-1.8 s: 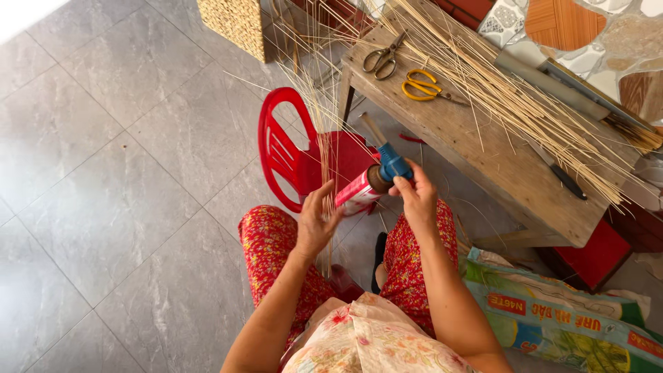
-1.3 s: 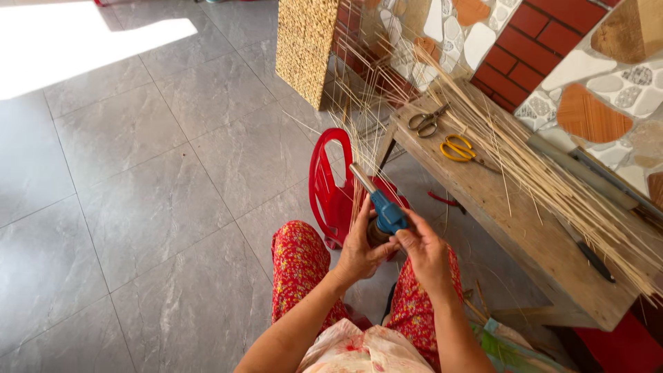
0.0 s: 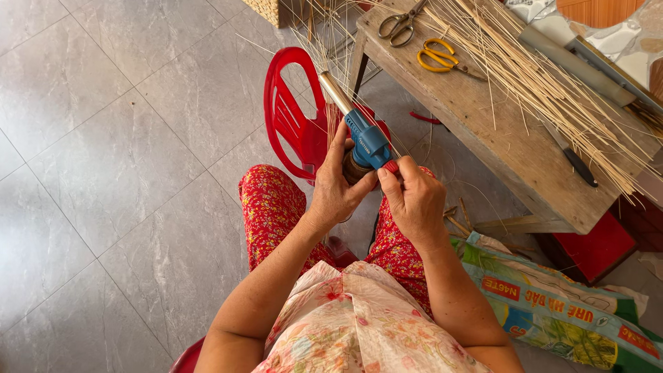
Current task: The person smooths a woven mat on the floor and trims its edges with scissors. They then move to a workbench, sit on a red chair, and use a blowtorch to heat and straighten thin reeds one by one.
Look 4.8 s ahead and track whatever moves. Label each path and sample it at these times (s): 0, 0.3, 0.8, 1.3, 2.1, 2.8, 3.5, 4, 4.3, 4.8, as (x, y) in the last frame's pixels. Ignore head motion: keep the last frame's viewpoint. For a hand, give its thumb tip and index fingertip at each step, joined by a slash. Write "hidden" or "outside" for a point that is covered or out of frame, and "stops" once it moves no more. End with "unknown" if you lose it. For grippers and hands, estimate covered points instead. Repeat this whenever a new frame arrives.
left hand: (378, 175)/(343, 118) (384, 174)/(348, 116) (386, 173)/(349, 113) (384, 176)/(349, 118) (388, 181)/(354, 126) (385, 183)/(363, 135) stops
right hand: (382, 168)/(392, 181) (387, 168)/(394, 182) (393, 169)/(387, 185) (381, 172)/(392, 180) (369, 179)/(392, 183) (365, 184)/(389, 193) (366, 183)/(387, 191) (364, 182)/(386, 194) (370, 180)/(382, 194) (376, 182)/(379, 197)

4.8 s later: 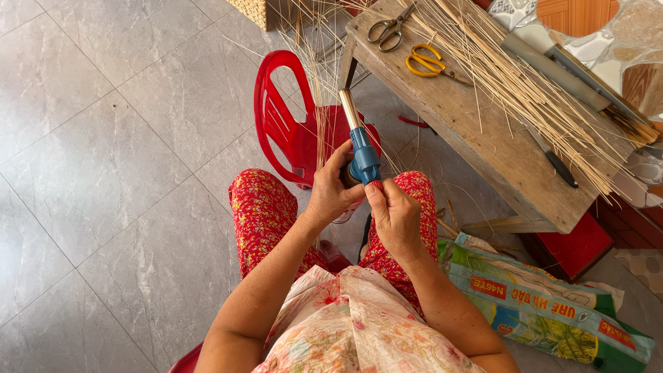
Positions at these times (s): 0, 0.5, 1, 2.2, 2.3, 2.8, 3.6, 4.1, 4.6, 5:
blue blowtorch with red and white gas canister: (357, 171) (358, 174) (360, 174) (361, 174) (361, 174) (361, 174) (374, 182) stops
left hand: (378, 187)/(353, 140) (379, 191)/(353, 142) (379, 190)/(355, 143) (380, 191)/(356, 143) (380, 190)/(356, 142) (379, 190)/(355, 143) (393, 200)/(368, 147) stops
right hand: (371, 186)/(373, 201) (371, 188)/(372, 203) (373, 190)/(370, 200) (376, 190)/(370, 203) (377, 189)/(370, 203) (376, 189)/(369, 203) (385, 203)/(387, 211) (389, 203)/(391, 217) (389, 204)/(386, 215) (390, 203)/(386, 215)

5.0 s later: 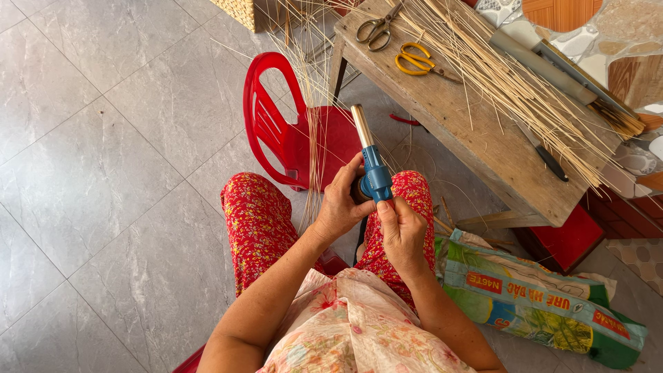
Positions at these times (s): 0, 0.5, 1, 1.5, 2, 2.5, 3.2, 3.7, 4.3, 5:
blue blowtorch with red and white gas canister: (368, 185) (374, 194) (396, 214) (393, 201) (375, 135) (368, 125) (369, 126) (370, 127) (376, 131) (404, 125)
left hand: (386, 203)/(360, 152) (393, 215)/(365, 154) (412, 237)/(383, 166) (401, 232)/(384, 157) (386, 153)/(369, 102) (377, 139)/(362, 94) (380, 140)/(362, 96) (381, 142)/(362, 98) (385, 151)/(365, 95) (304, 110)/(298, 87)
right hand: (382, 202)/(379, 215) (385, 229)/(402, 191) (390, 241)/(396, 189) (386, 218)/(395, 173) (389, 143)/(404, 135) (379, 133)/(390, 141) (383, 134)/(389, 148) (384, 134)/(389, 148) (373, 145)/(393, 110) (401, 113)/(408, 102)

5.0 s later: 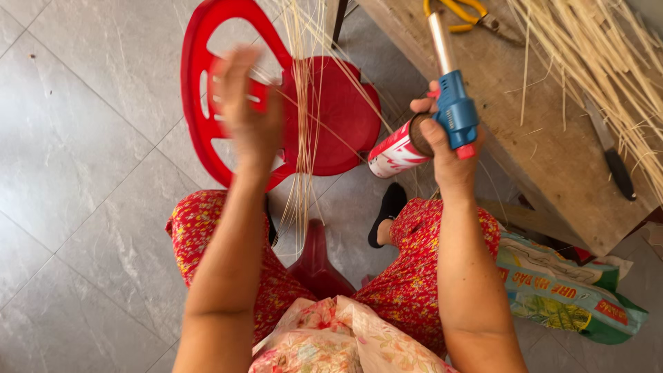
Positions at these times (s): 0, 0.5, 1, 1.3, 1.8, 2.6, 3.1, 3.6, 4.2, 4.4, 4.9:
blue blowtorch with red and white gas canister: (428, 132) (435, 132) (443, 131) (448, 127) (442, 133) (455, 142) (519, 205) (472, 174) (453, 202) (449, 195) (470, 198)
single thin reed: (359, 89) (359, 89) (355, 101) (344, 104) (345, 111) (345, 100) (268, 192) (299, 214) (316, 226) (348, 245) (350, 254)
left hand: (274, 89)/(258, 60) (348, 93)/(348, 85) (355, 87)/(352, 82) (346, 91)/(346, 88) (352, 78)/(348, 74) (400, 62)/(392, 57) outside unknown
right hand: (426, 119)/(438, 86) (428, 120)/(442, 90) (438, 122)/(450, 91) (440, 120)/(452, 90) (434, 124)/(446, 94) (457, 134)/(472, 94) (533, 204)/(552, 151) (485, 157)/(487, 129) (465, 197)/(458, 149) (453, 190)/(441, 149) (481, 191)/(474, 148)

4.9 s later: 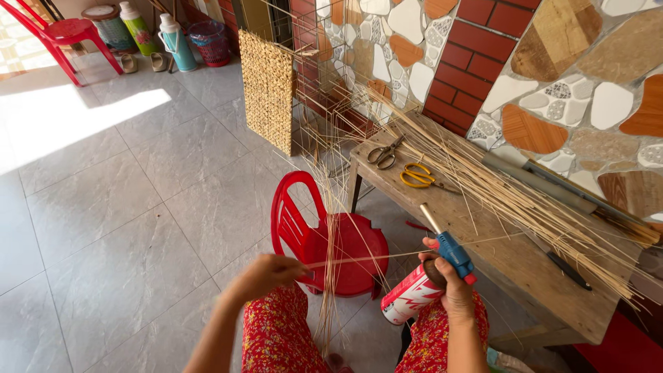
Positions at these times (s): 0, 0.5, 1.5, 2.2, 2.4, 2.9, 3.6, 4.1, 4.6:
blue blowtorch with red and white gas canister: (436, 271) (414, 282) (439, 305) (492, 273) (503, 261) (521, 248) (472, 288) (436, 312) (454, 301)
single thin reed: (357, 260) (349, 287) (343, 254) (347, 260) (346, 262) (349, 262) stops
left hand: (303, 270)/(309, 266) (369, 275)/(376, 271) (337, 258)/(345, 255) (338, 265)/(346, 260) stops
right hand: (438, 261)/(433, 242) (413, 272)/(408, 250) (438, 301)/(435, 274) (494, 264)/(492, 242) (508, 250)/(509, 230) (527, 233)/(528, 217) (471, 279)/(470, 255) (432, 309)/(426, 283) (455, 293)/(452, 268)

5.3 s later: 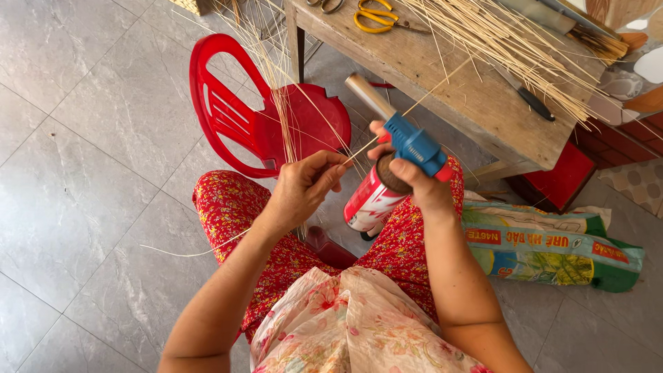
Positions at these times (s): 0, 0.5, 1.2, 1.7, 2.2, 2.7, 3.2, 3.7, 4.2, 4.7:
blue blowtorch with red and white gas canister: (397, 170) (424, 179) (425, 181) (394, 209) (397, 169) (415, 187) (401, 188) (398, 182) (401, 149) (408, 182)
single thin reed: (329, 172) (305, 161) (306, 160) (308, 160) (334, 171) (289, 154) (293, 156) (305, 160) (314, 170) (295, 158)
left hand: (340, 168)/(344, 164) (302, 165)/(308, 160) (303, 165)/(308, 162) (307, 163)/(313, 160) (328, 180)/(335, 172) (289, 158)/(298, 156) (295, 159)/(303, 156) (309, 164)/(315, 161) (314, 177)/(321, 171) (294, 161)/(302, 159)
right hand: (399, 163)/(387, 129) (429, 171)/(420, 136) (427, 172)/(421, 145) (393, 204)/(380, 176) (399, 160)/(387, 130) (415, 183)/(403, 152) (401, 180)/(391, 153) (398, 175)/(387, 145) (403, 137)/(393, 109) (407, 175)/(395, 146)

